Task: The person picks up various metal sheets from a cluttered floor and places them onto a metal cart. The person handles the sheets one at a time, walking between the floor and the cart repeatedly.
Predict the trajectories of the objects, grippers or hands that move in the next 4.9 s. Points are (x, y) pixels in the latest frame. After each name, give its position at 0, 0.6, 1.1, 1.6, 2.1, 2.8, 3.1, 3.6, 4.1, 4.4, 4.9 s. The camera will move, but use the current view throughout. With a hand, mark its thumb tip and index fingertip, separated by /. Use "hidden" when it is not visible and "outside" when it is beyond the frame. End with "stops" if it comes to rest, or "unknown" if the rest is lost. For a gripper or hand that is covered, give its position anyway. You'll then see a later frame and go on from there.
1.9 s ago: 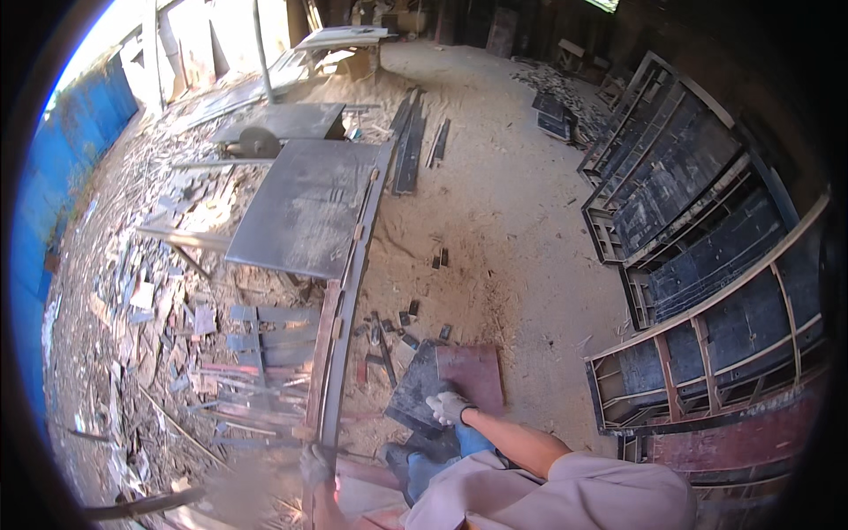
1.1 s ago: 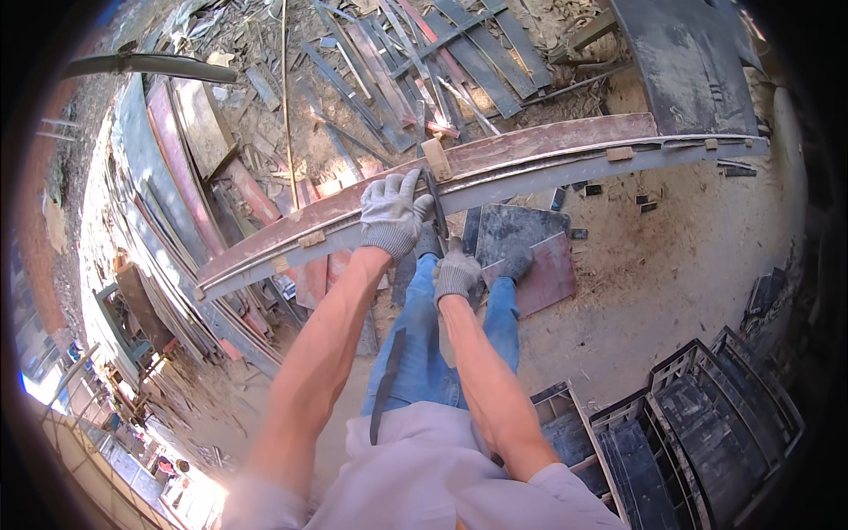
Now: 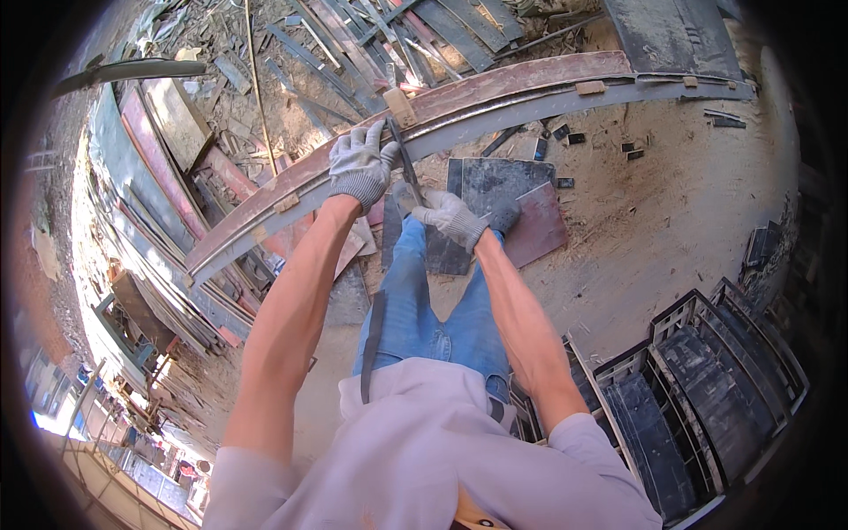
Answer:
black metal C-clamp: (404, 159) (401, 147) (400, 147) (389, 155) (541, 153) (543, 147) (522, 129) (510, 116) (494, 110) (499, 115) (485, 115)
left hand: (393, 144)/(380, 121) (395, 140)/(378, 116) (393, 141)/(376, 116) (378, 150)/(367, 127) (470, 107)/(459, 90) (474, 105)/(472, 87) (476, 102)/(475, 84) (473, 104)/(476, 87) (477, 104)/(479, 87) (477, 105)/(480, 88) (486, 103)/(479, 88)
right hand: (411, 210)/(404, 197) (411, 209)/(420, 201) (411, 197)/(430, 191) (408, 189)/(409, 191) (532, 188)/(529, 184) (544, 187)/(542, 181) (533, 172)/(530, 164) (521, 156)/(517, 148) (507, 148)/(504, 147) stops

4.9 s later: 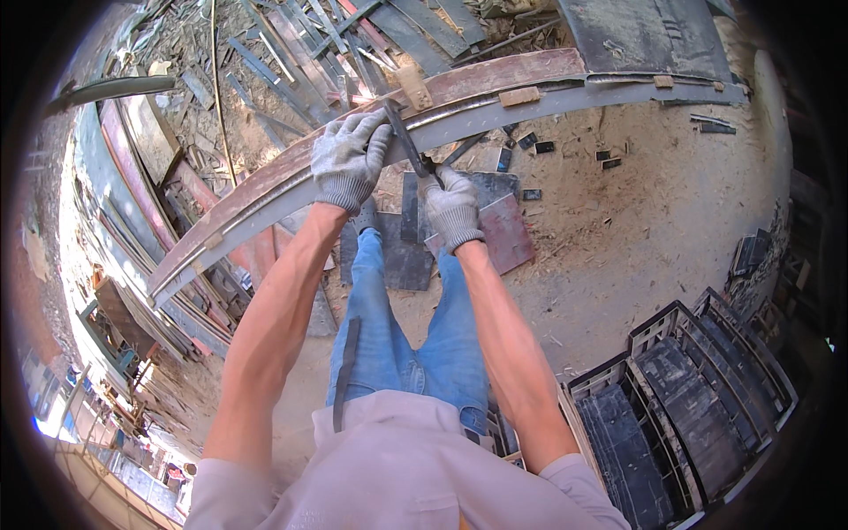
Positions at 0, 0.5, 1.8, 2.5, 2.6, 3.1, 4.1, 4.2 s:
black metal C-clamp: (404, 138) (408, 138) (409, 126) (411, 122) (411, 123) (416, 121) (410, 125) (409, 129)
left hand: (386, 130)/(383, 112) (386, 130)/(385, 110) (383, 117)/(390, 100) (384, 113)/(390, 98) (390, 117)/(397, 101) (388, 117)/(393, 101) stops
right hand: (421, 175)/(426, 175) (423, 176)/(422, 170) (439, 219)/(453, 209) (416, 209)/(438, 190) (425, 202)/(437, 197) (445, 193)/(438, 203) (431, 188)/(424, 199) (432, 188)/(421, 198)

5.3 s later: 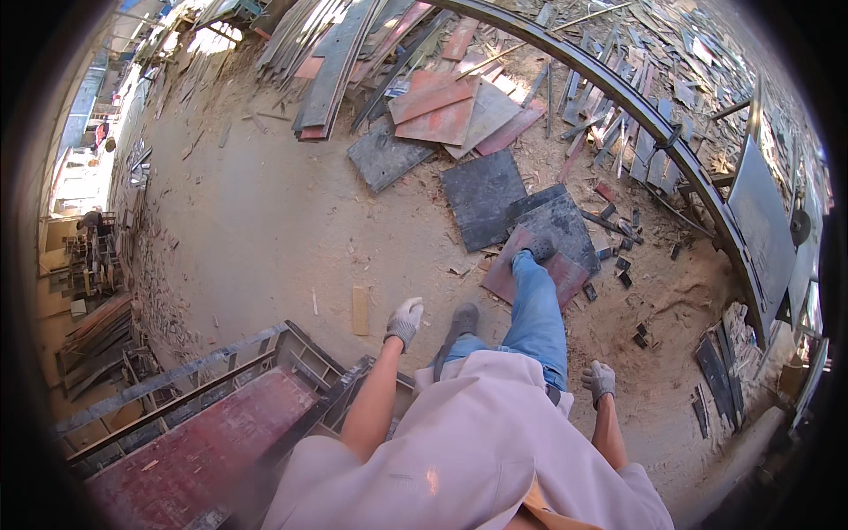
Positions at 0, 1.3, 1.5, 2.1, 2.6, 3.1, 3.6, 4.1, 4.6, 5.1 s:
red square sheet: (537, 272) (537, 272) (537, 272) (537, 272) (537, 272) (526, 280) (585, 310) (685, 326) (764, 255) (785, 211)
left hand: (418, 307)/(417, 303) (444, 411)/(443, 407) (442, 413)/(443, 410) (502, 362)/(502, 365) (543, 378)/(539, 381) (535, 379)/(533, 381) (530, 354)/(529, 354) (653, 377)/(650, 362) (752, 219)/(750, 221) (792, 160)/(782, 172)
right hand: (591, 361)/(589, 367) (601, 446)/(597, 447) (606, 435)/(602, 437) (632, 388)/(629, 391) (590, 287)/(596, 273) (565, 296)/(574, 294) (624, 342)/(620, 346) (695, 398)/(686, 392) (783, 298)/(778, 296) (805, 256)/(796, 250)

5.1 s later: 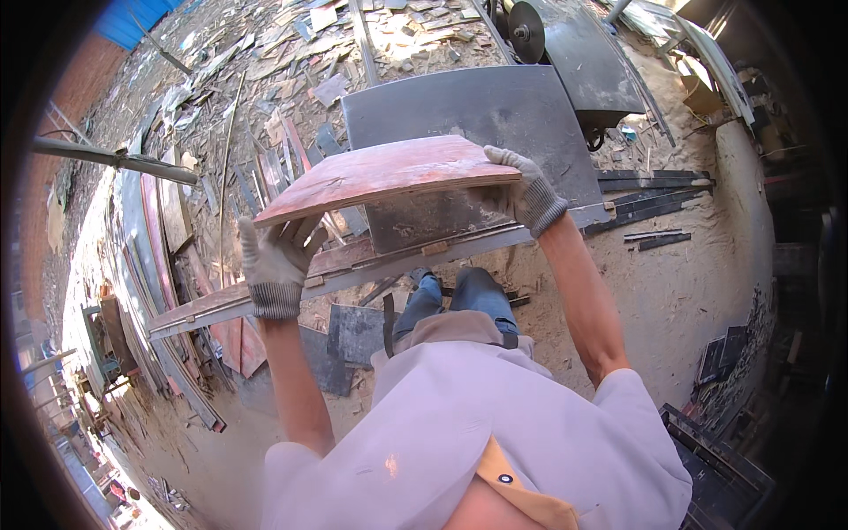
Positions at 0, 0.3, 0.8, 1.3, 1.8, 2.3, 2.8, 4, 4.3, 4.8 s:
red square sheet: (391, 174) (343, 172) (380, 143) (551, 175) (615, 117) (610, 71) (611, 68) (603, 62) stops
left hand: (255, 217)/(301, 201) (373, 187)/(368, 178) (231, 189)/(261, 167) (504, 184)/(509, 185) (592, 130)/(594, 141) (583, 95)/(580, 98) (578, 88)/(574, 90) (587, 87)/(582, 87) (587, 83)/(585, 87) (578, 83)/(574, 87)
right hand: (493, 147)/(472, 162) (425, 182)/(414, 209) (500, 128)/(483, 137) (595, 209)/(593, 212) (645, 156)/(643, 161) (645, 91)/(643, 94) (641, 86)/(641, 89) (640, 85)/(639, 87) (641, 82)/(642, 82) (636, 91)/(634, 92)

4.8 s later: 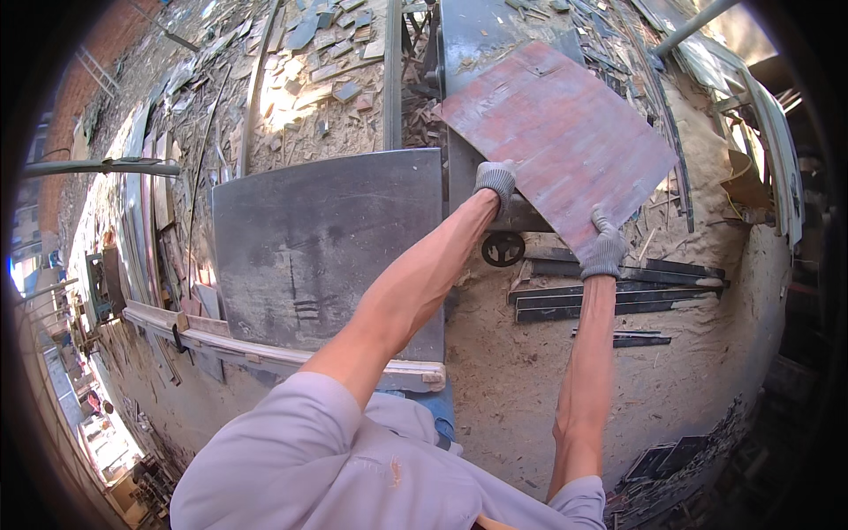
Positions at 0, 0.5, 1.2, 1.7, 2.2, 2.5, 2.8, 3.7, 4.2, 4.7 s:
red square sheet: (559, 140) (533, 139) (368, 253) (229, 269) (205, 280) (201, 291) stops
worn gray square sheet: (282, 359) (282, 359) (282, 359) (282, 359) (282, 359) (282, 359) (282, 359) (263, 419) (214, 432) (227, 349)
left hand: (509, 170)/(505, 174) (488, 159)/(484, 162) (309, 264)/(309, 260) (207, 280)/(205, 276) (183, 295)/(180, 289) (252, 411)/(251, 408) (302, 433)/(303, 431) (307, 453)/(310, 449) (169, 457)/(165, 443) (153, 383)/(160, 359)
right hand: (597, 206)/(599, 202) (567, 211)/(567, 216) (456, 310)/(461, 301) (271, 314)/(280, 314) (249, 313)/(256, 312) (258, 384)/(263, 383) (312, 387)/(321, 378) (269, 427)/(273, 425) (213, 449)/(217, 441) (254, 428)/(252, 412)

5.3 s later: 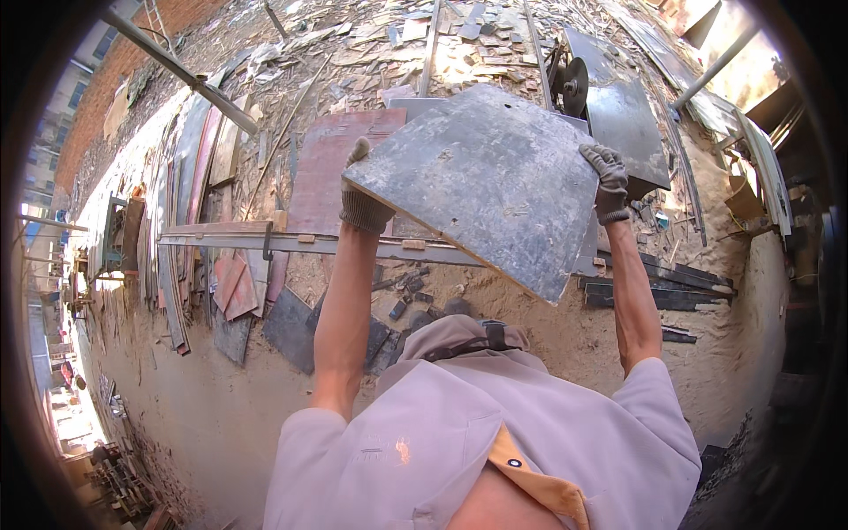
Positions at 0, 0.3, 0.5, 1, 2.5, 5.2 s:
worn gray square sheet: (480, 183) (496, 177) (498, 175) (490, 161) hidden (455, 170)
black square sheet: (326, 315) (326, 315) (326, 315) (326, 315) (326, 315) (524, 200)
left hand: (356, 142)/(400, 144) (405, 180)/(425, 166) (422, 192)/(437, 176) (377, 259)/(371, 250) (389, 406)/(389, 403) (510, 245)/(499, 226)
right hand: (593, 160)/(587, 144) (585, 175)/(560, 175) (572, 194)/(561, 198) (533, 188)/(532, 185) (388, 333)/(399, 320) (582, 236)/(589, 238)

